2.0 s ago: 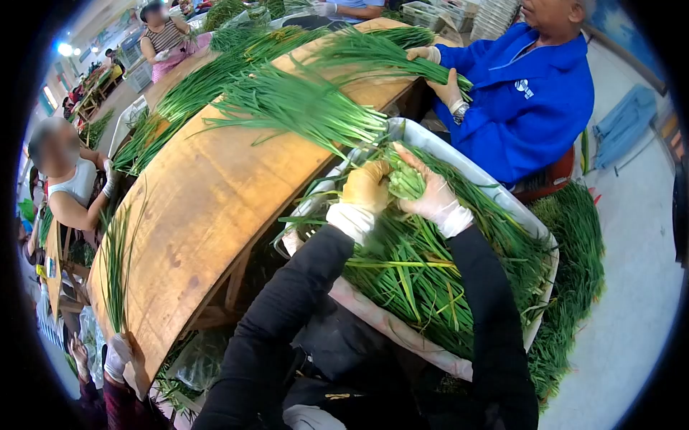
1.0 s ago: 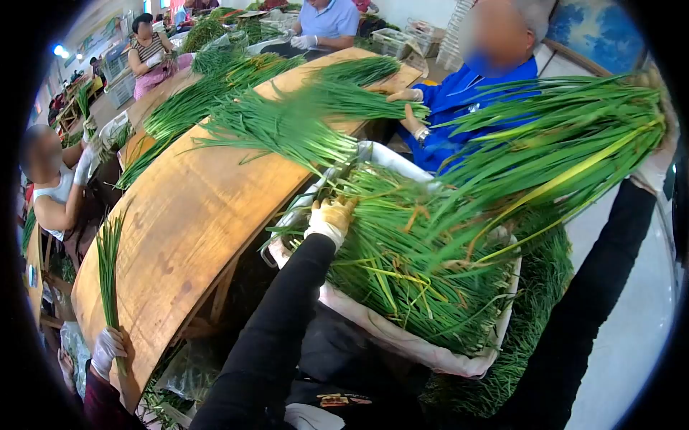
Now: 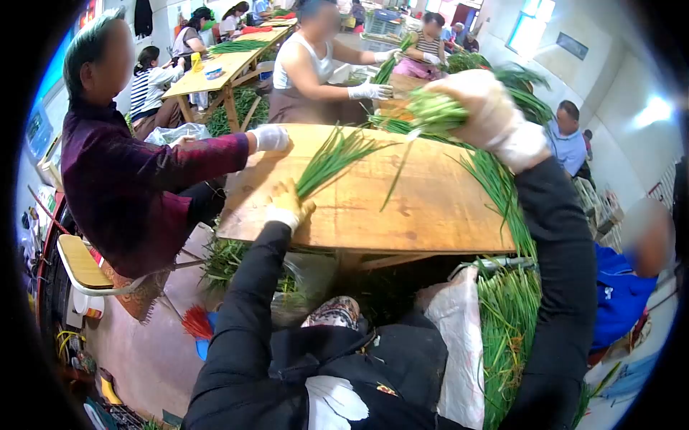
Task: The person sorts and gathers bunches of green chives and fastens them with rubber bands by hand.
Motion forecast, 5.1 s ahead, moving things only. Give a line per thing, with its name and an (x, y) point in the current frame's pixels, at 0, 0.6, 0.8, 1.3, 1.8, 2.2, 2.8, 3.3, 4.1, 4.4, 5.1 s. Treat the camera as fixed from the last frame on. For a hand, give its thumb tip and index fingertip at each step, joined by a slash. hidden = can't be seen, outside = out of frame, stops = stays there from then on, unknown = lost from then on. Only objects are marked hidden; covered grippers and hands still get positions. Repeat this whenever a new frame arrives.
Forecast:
large chive bunch with yellowed leaves: (458, 105) (305, 163) (305, 166) (296, 165) stops
thin bunch of green chives: (326, 164) (386, 195) (385, 198) (396, 206) (506, 191) hidden hidden hidden hidden hidden hidden
thick bunch of long green chives: hidden hidden hidden hidden hidden hidden hidden (530, 317) (546, 320) (545, 325) (592, 325)
left hand: (311, 204)/(288, 177) (334, 241)/(334, 228) (332, 240)/(332, 223) (389, 247)/(392, 236) (458, 296)/(454, 261) (450, 293)/(448, 277) (498, 295)/(497, 286) (529, 297)/(530, 288) (540, 307)/(543, 304) (540, 313)/(548, 302) (571, 350)/(582, 294)
right hand: (434, 118)/(426, 92) (249, 204)/(240, 196) (256, 202)/(238, 175) (426, 283)/(411, 288) (501, 204)/(507, 201) (533, 274)/(536, 276) (528, 295)/(534, 281) (523, 317)/(546, 281) (542, 313)/(551, 295) (539, 314)/(549, 302) (611, 301)/(614, 293)

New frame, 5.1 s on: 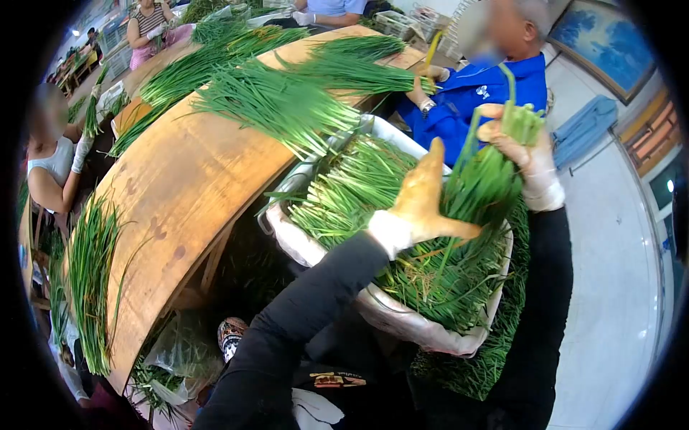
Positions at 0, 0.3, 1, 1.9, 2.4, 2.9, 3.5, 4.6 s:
thick bunch of long green chives: (482, 188) (480, 217) (533, 252) (118, 243) (140, 225) (171, 214) (181, 206) (71, 141)
left hand: (472, 231)/(432, 142) (480, 232)/(460, 161) (324, 306)/(390, 275) (166, 370)/(173, 348) (147, 244)/(150, 239) (146, 241)/(125, 246) (150, 232)/(154, 238) (67, 136)/(69, 93)
right hand: (496, 134)/(491, 115) (459, 174)/(464, 133) unknown

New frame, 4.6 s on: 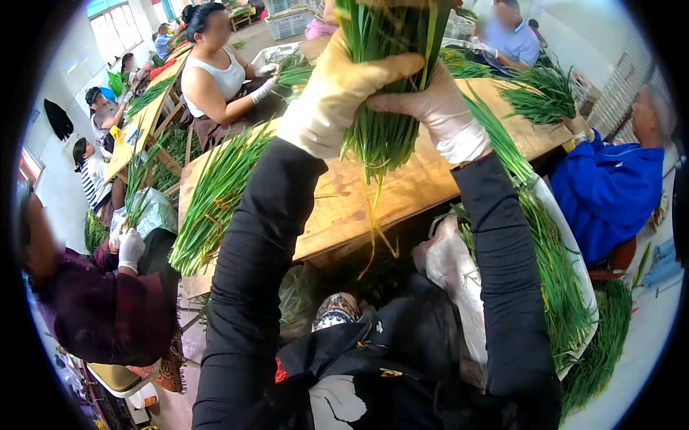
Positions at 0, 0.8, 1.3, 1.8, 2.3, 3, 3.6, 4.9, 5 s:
thick bunch of long green chives: (390, 70) (369, 98) (367, 127) (404, 144) (376, 131) (486, 200) (557, 149) (512, 185) (519, 180)
left hand: (416, 67)/(402, 31) (394, 67)/(381, 50) (401, 94)/outside (383, 137)/(326, 59) (294, 169)/(244, 109) (359, 299)/(356, 281) (372, 314)/(368, 289) (338, 304)/(350, 306) (347, 309)/(340, 290)
right hand: (375, 103)/(382, 56) (333, 15)/(331, 14) (367, 26)/(351, 23) (398, 18)/(383, 32) (347, 14)/(342, 17) unknown

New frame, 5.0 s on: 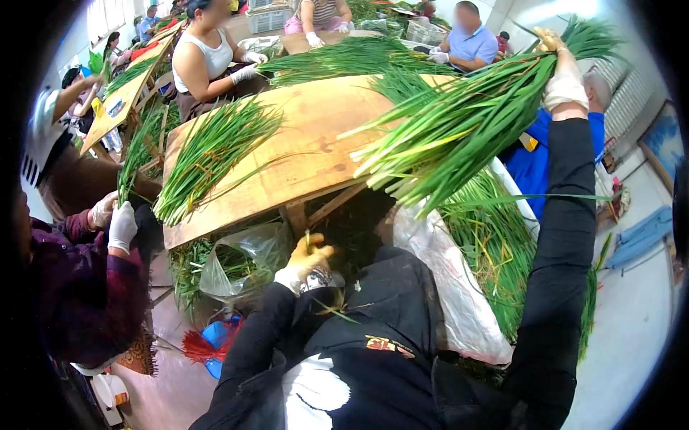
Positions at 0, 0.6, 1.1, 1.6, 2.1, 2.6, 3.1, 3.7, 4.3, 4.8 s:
thick bunch of long green chives: (474, 120) (476, 122) (450, 155) (448, 169) (479, 190) (490, 229) (496, 231) (502, 230) (503, 236) (499, 231)
left hand: (330, 251)/(321, 238) (390, 222)/(399, 212) (396, 217)/(389, 193) (349, 230)/(363, 222) (346, 221)/(352, 232) (337, 248)/(341, 250) (380, 252)/(354, 198) (337, 258)/(314, 237) (417, 254)/(420, 249) (328, 233)/(331, 239)
right hand: (547, 32)/(540, 31) (544, 33)/(538, 29) (527, 74)/(521, 75) (527, 88)/(518, 78) (578, 110)/(579, 131) (614, 180)/(610, 194) (627, 179)/(621, 194) (622, 180)/(618, 193) (616, 174)/(611, 187) (610, 171)/(602, 182)

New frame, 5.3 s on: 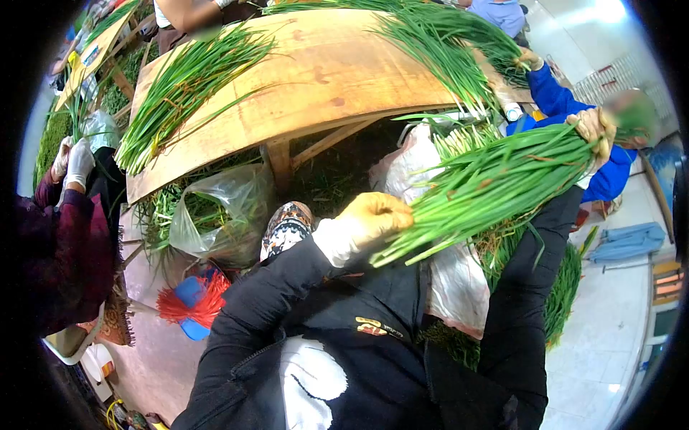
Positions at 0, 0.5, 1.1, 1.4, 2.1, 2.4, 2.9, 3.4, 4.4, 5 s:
thick bunch of long green chives: (504, 183) (497, 163) (505, 124) (522, 51) outside (338, 3) (310, 113) (299, 136) (250, 127) (226, 161)
left hand: (408, 221)/(410, 216) (360, 176)/(367, 178) (412, 146)/(383, 57) (556, 83)/outside outside unknown
right hand: (610, 126)/(604, 136) (596, 106)/(584, 103) (551, 49)/(528, 45) unknown

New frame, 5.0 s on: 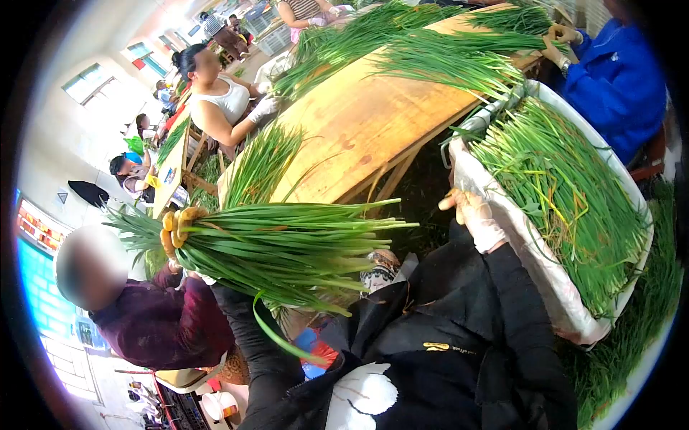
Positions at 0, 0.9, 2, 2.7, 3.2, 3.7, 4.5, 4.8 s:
thick bunch of long green chives: (269, 245) (268, 252) (275, 252) (276, 248) (299, 225) (290, 211) (301, 221) (288, 221)
left hand: (168, 230)/(170, 243) (168, 231)/(175, 236) (184, 220)/(191, 220) (189, 210)/(199, 206) (234, 212)/(245, 195) (207, 215)/(216, 188) (217, 217)/(229, 190) (206, 216)/(213, 190)
right hand: (454, 191)/(447, 207) (381, 232)/(370, 217) (394, 211)/(385, 204) (420, 223)/(408, 218) (481, 162)/(434, 157) (456, 196)/(452, 194) (388, 215)/(377, 203) (438, 196)/(436, 195)

